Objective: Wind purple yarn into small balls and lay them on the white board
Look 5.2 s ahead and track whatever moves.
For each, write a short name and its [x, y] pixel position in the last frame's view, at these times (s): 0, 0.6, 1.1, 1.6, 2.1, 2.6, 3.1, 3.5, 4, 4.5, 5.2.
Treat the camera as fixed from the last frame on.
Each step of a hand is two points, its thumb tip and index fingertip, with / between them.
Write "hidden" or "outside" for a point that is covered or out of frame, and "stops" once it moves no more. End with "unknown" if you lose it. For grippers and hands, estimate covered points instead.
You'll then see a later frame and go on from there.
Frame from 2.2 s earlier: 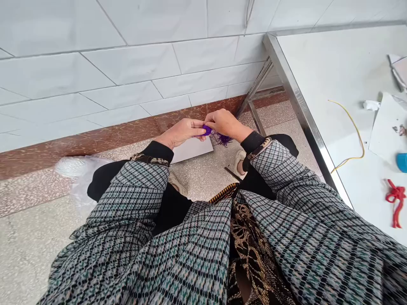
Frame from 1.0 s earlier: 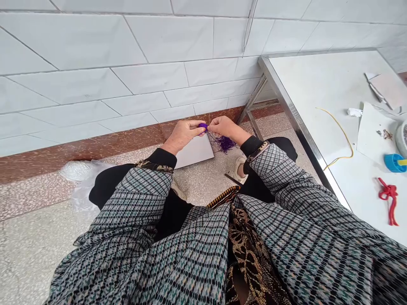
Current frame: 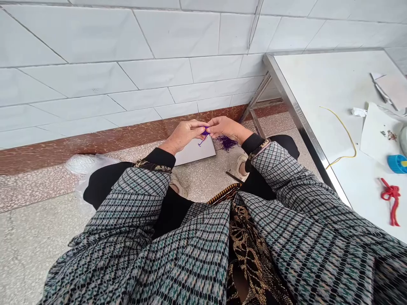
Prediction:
purple yarn ball: [205, 130] [207, 126] [213, 119] [210, 110] [208, 114] [209, 103] [201, 129] [206, 134] [202, 117] [201, 123] [201, 130]
left hand: [209, 130]/[209, 128] [207, 126]/[208, 130] [211, 136]/[209, 142] [209, 134]/[207, 139] [207, 135]/[204, 140] [205, 136]/[203, 141] [197, 129]/[196, 134] [200, 133]/[199, 138] [206, 136]/[205, 140] [192, 118]/[196, 121] [194, 126]/[193, 131]
right hand: [203, 133]/[206, 129] [199, 127]/[206, 125] [211, 120]/[214, 118] [202, 114]/[210, 113] [201, 117]/[208, 116] [203, 108]/[206, 106] [194, 133]/[201, 128] [205, 134]/[205, 129] [194, 121]/[202, 115] [193, 127]/[201, 119] [198, 134]/[197, 128]

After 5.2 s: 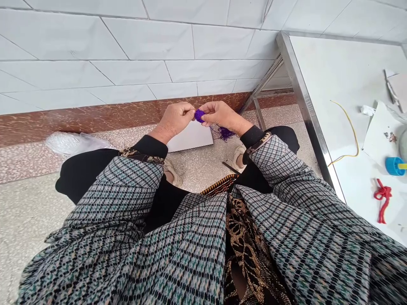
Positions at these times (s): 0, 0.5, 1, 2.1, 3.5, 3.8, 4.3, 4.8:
purple yarn ball: [200, 116] [206, 97] [201, 102] [207, 90] [191, 112] [206, 102] [194, 106] [194, 111]
left hand: [193, 112]/[191, 117] [206, 118]/[206, 121] [196, 114]/[196, 118] [201, 126]/[199, 131] [193, 112]/[194, 113] [201, 127]/[202, 131] [197, 126]/[196, 130] [190, 122]/[191, 126]
right hand: [197, 120]/[196, 113] [203, 100]/[204, 96] [194, 106]/[201, 101] [197, 101]/[205, 96] [186, 118]/[192, 108] [203, 111]/[203, 100] [189, 114]/[195, 105] [190, 116]/[194, 106]

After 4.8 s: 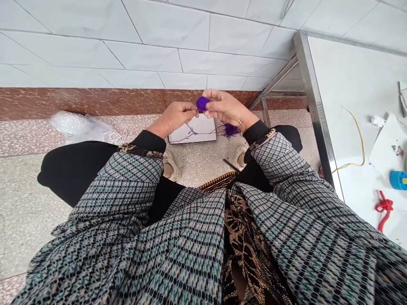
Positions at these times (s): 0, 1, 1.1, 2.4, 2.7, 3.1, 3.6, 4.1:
purple yarn ball: [202, 104] [200, 123] [200, 108] hidden [200, 94] [207, 116] [208, 86] [210, 90]
left hand: [196, 115]/[196, 119] [192, 116]/[193, 120] [194, 117]/[194, 121] [175, 124]/[177, 121] [206, 108]/[209, 111] [195, 115]/[196, 121] [201, 119]/[199, 122] [194, 119]/[194, 122]
right hand: [197, 109]/[203, 99] [199, 126]/[198, 119] [195, 113]/[199, 106] unknown

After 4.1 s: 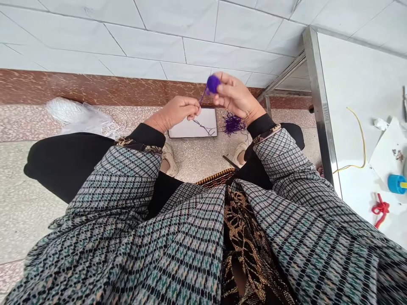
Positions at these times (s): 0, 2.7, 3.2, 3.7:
purple yarn ball: [214, 84] [214, 89] [333, 30] [230, 65]
left hand: [196, 113]/[195, 117] [209, 96]/[212, 92] [164, 132]/[151, 137] unknown
right hand: [201, 89]/[209, 84] [207, 89]/[214, 86] [325, 32]/[335, 34] [222, 62]/[228, 61]

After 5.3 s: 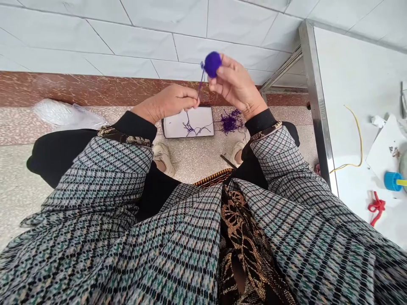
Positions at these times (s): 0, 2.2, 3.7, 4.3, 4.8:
purple yarn ball: [212, 64] [259, 53] [211, 84] [219, 71] [201, 78]
left hand: [196, 107]/[193, 111] [185, 132]/[182, 127] [200, 103]/[197, 105] [206, 115]/[207, 120] unknown
right hand: [202, 76]/[206, 68] [248, 55]/[245, 52] [206, 85]/[207, 80] [210, 74]/[220, 69] [193, 88]/[200, 76]

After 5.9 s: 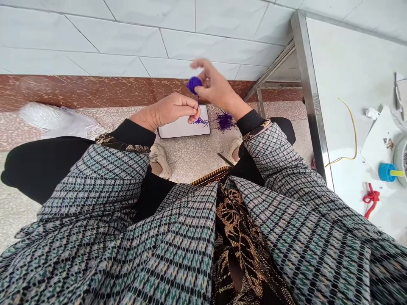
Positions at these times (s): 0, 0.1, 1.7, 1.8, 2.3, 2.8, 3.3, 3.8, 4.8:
purple yarn ball: [195, 86] [199, 97] [215, 48] [204, 60] [300, 1] [219, 45] [210, 46] [204, 54] [195, 67]
left hand: [197, 114]/[190, 120] [194, 112]/[189, 119] [191, 103]/[190, 95] [209, 86]/[208, 89] [185, 125]/[181, 132] [187, 100]/[183, 109] [192, 84]/[194, 89] [185, 91]/[186, 96] [192, 112]/[191, 117]
right hand: [198, 93]/[190, 76] [202, 104]/[192, 92] [204, 45]/[214, 38] [193, 60]/[204, 51] [237, 5]/[241, 40] [208, 40]/[220, 32] [197, 25]/[213, 51] unknown

